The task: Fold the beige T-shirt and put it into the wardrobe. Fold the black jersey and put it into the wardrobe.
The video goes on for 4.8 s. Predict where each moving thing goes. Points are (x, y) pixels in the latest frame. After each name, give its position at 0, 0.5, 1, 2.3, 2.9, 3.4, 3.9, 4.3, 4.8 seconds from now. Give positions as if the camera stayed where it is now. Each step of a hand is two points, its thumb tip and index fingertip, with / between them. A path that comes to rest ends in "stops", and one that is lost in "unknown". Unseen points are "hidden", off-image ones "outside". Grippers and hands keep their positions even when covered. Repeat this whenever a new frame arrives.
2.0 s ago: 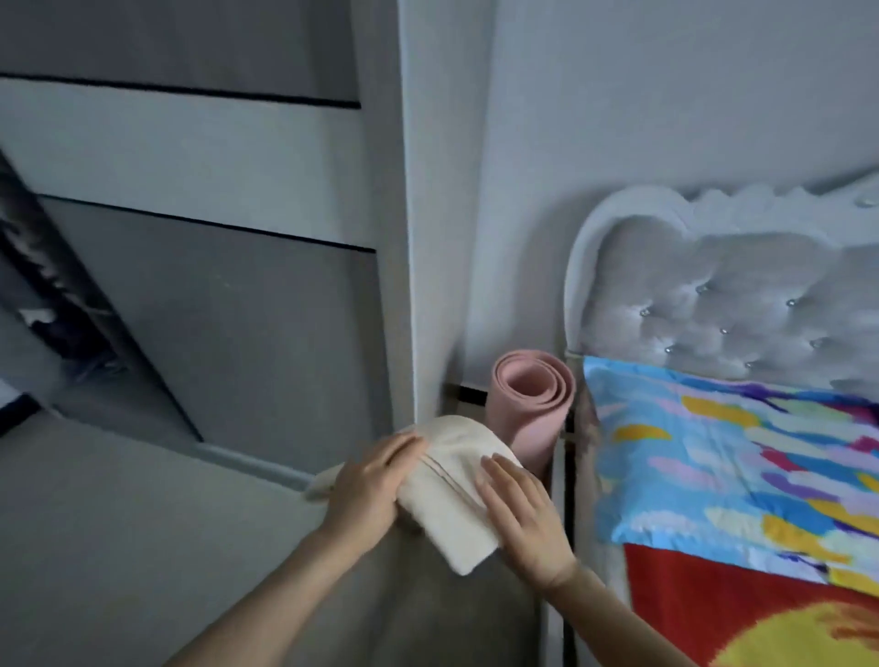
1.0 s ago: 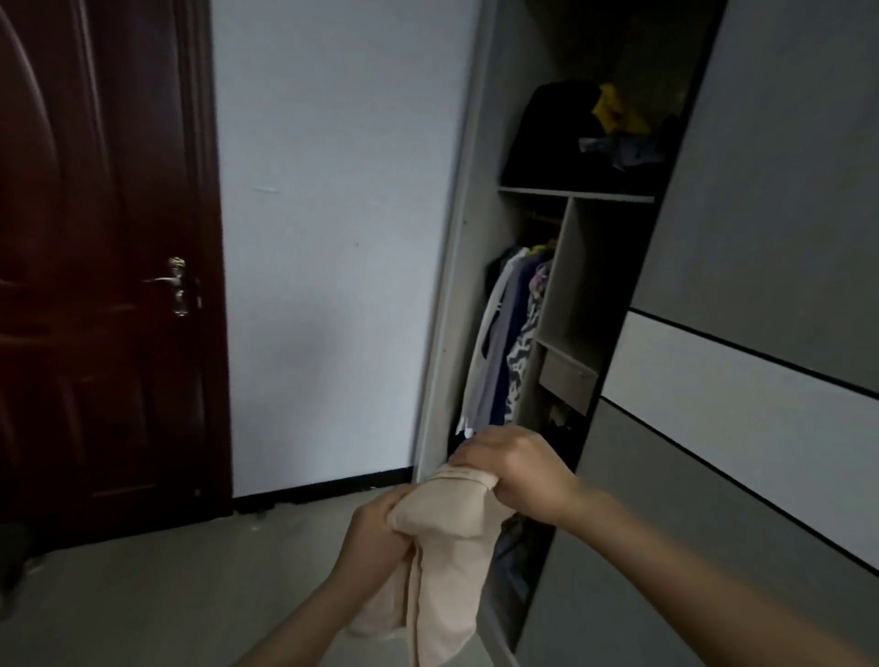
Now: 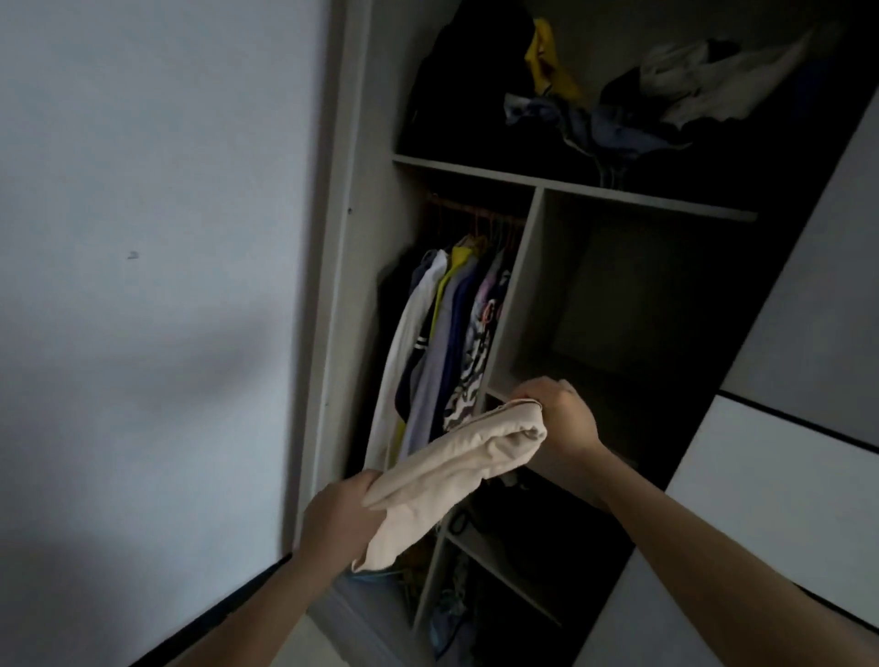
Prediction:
beige T-shirt: (446, 470) (539, 344) (556, 371) (549, 348) (543, 352) hidden hidden hidden hidden
left hand: (377, 495)/(381, 482) (486, 386)/(486, 375) (545, 394)/(546, 373) (549, 391)/(545, 375) (543, 435)/(546, 418) outside unknown
right hand: (514, 414)/(507, 402) (583, 319)/(573, 319) (597, 375)/(601, 375) (556, 388)/(561, 371) (558, 482)/(585, 460) outside unknown

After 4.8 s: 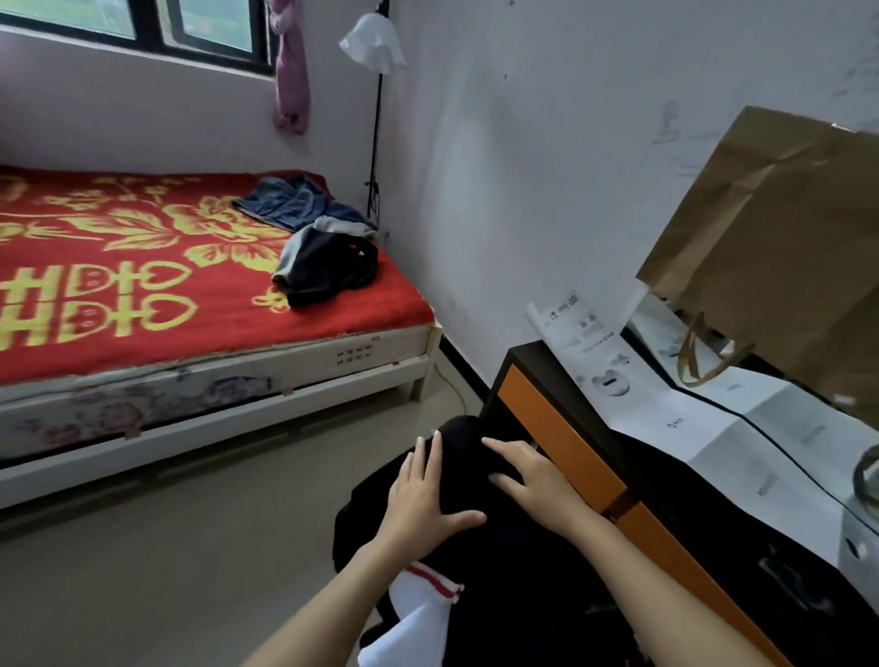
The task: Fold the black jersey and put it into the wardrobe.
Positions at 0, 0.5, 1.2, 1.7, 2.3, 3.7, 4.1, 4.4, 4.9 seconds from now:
black jersey with white sleeves: (467, 543) (420, 443) (22, 313) outside (79, 264) (93, 289) (74, 285) (32, 307) (49, 325)
left hand: (481, 506)/(434, 427) (385, 364)/(381, 374) outside outside outside (43, 314)/(58, 330) outside outside outside
right hand: (489, 474)/(479, 434) (431, 347)/(420, 336) (7, 226)/outside outside (73, 263)/(81, 261) (46, 288)/(46, 291) (27, 321)/(9, 307) (12, 293)/(4, 291) outside

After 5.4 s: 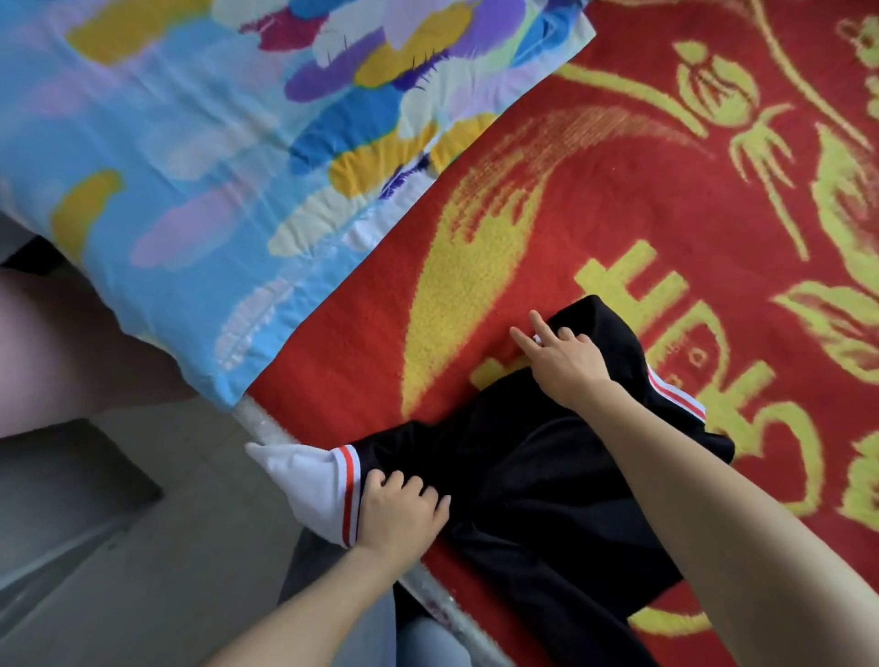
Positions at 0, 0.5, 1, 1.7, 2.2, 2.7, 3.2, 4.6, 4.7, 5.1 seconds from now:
black jersey with white sleeves: (529, 474) (554, 516) (574, 589) hidden outside (597, 419) (595, 414) (599, 428) (593, 422) (586, 415)
left hand: (440, 500)/(420, 513) (475, 469)/(468, 416) (499, 509)/(485, 491) unknown
right hand: (538, 355)/(513, 318) (665, 447)/(669, 452) (757, 631)/(772, 665) unknown

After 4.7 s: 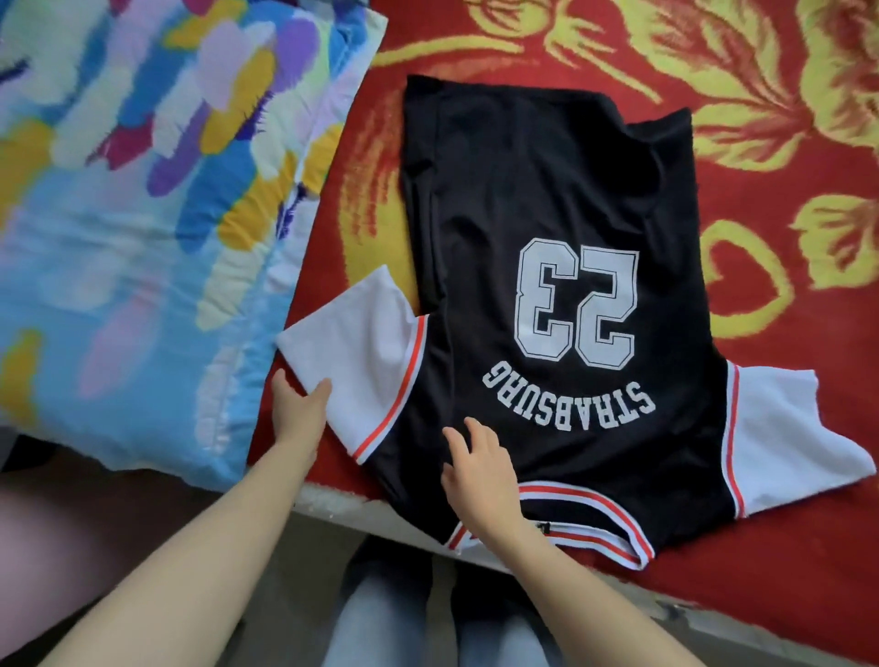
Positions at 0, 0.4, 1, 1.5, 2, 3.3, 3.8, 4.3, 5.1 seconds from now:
black jersey with white sleeves: (556, 323) (545, 319) (537, 316) (546, 317) (550, 317) (535, 310) (533, 309) (536, 313) (536, 353)
left hand: (328, 379)/(282, 366) (292, 355)/(294, 363) (256, 379)/(251, 382) (554, 392)/(541, 335) (442, 494)/(431, 439) (520, 491)/(482, 457) (414, 566)/(423, 482) (373, 556)/(421, 502) (362, 593)/(421, 558)
right hand: (454, 509)/(455, 458) (420, 472)/(424, 435) (385, 494)/(363, 432) (523, 490)/(544, 457) (587, 499)/(610, 470) (582, 483)/(584, 444) (618, 540)/(620, 488) (674, 545)/(626, 490) (719, 621)/(681, 580)

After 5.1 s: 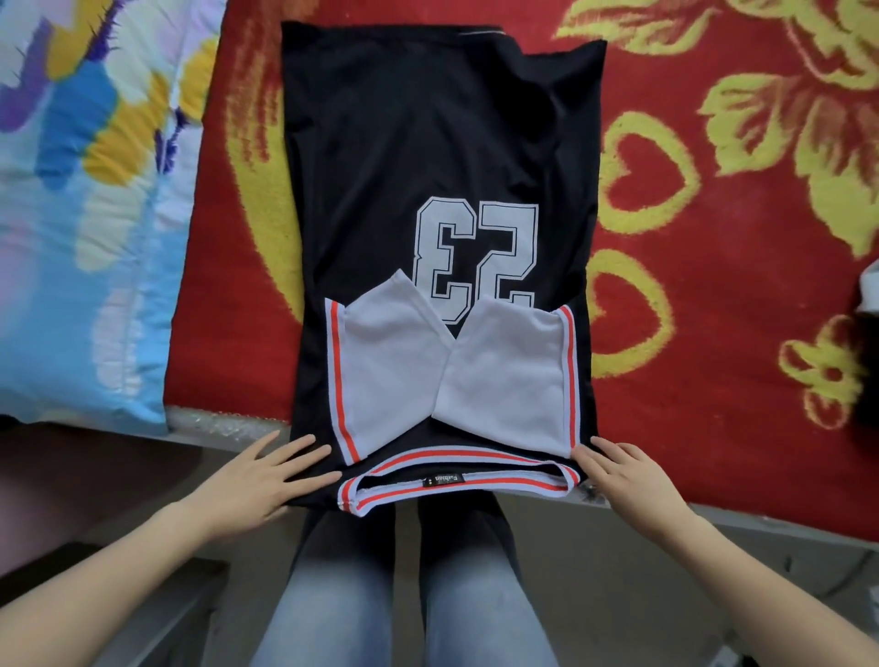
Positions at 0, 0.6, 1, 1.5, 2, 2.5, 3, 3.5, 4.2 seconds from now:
black jersey with white sleeves: (446, 268) (445, 209) (445, 203) (443, 236) (448, 240) (444, 242) (448, 250) (446, 227) (446, 207)
left hand: (289, 505)/(339, 467) (279, 303)/(305, 296) (397, 249)/(376, 189) (418, 206)/(401, 154) (419, 205)/(398, 172) (422, 208)/(400, 168) (337, 56)/(291, 13) (346, 56)/(301, 3) (380, 247)/(377, 192)
right hand: (619, 490)/(586, 460) (621, 279)/(598, 272) (514, 277)/(514, 236) (587, 83)/(615, 69) (647, 38)/(652, 47) (572, 92)/(593, 58) (594, 60)/(601, 65) (583, 36)/(625, 14) (520, 229)/(517, 189)

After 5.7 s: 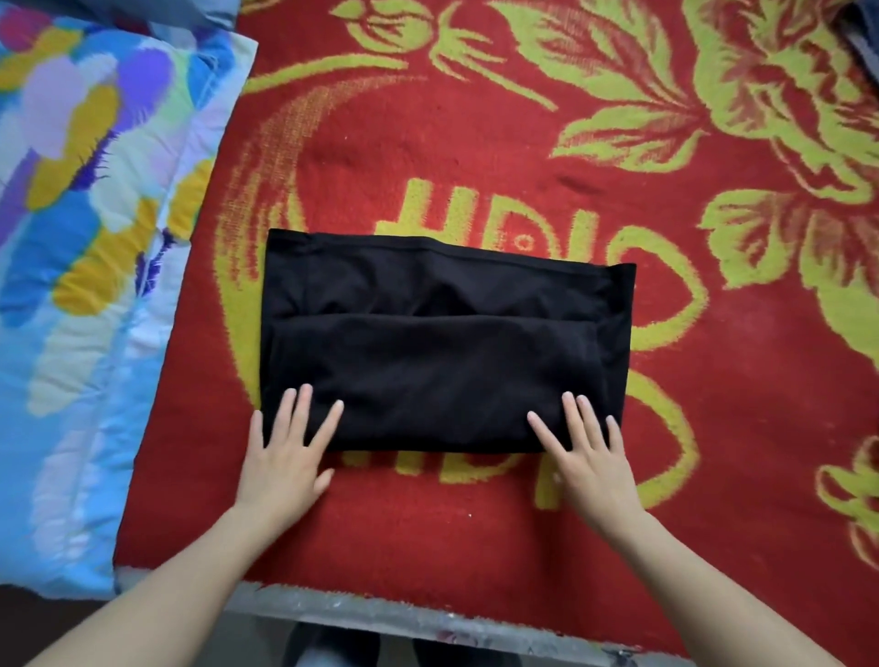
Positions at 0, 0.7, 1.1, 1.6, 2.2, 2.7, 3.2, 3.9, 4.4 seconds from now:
black jersey with white sleeves: (446, 351) (446, 352) (445, 328) (446, 323) (444, 333) (437, 333) (317, 301) (315, 322) (350, 305)
left hand: (310, 519)/(326, 428) (276, 306)/(286, 278) (400, 351)/(392, 298) (394, 355)/(377, 295) (425, 392)/(414, 336) (453, 374)/(440, 319) (155, 318)/(89, 315) (313, 395)/(320, 307) (343, 389)/(344, 305)
right hand: (578, 497)/(545, 428) (611, 343)/(596, 318) (511, 366)/(528, 347) (504, 339)/(525, 310) (498, 314)/(521, 276) (579, 349)/(629, 361) (234, 304)/(276, 241) (347, 320)/(362, 273) (371, 369)/(377, 315)

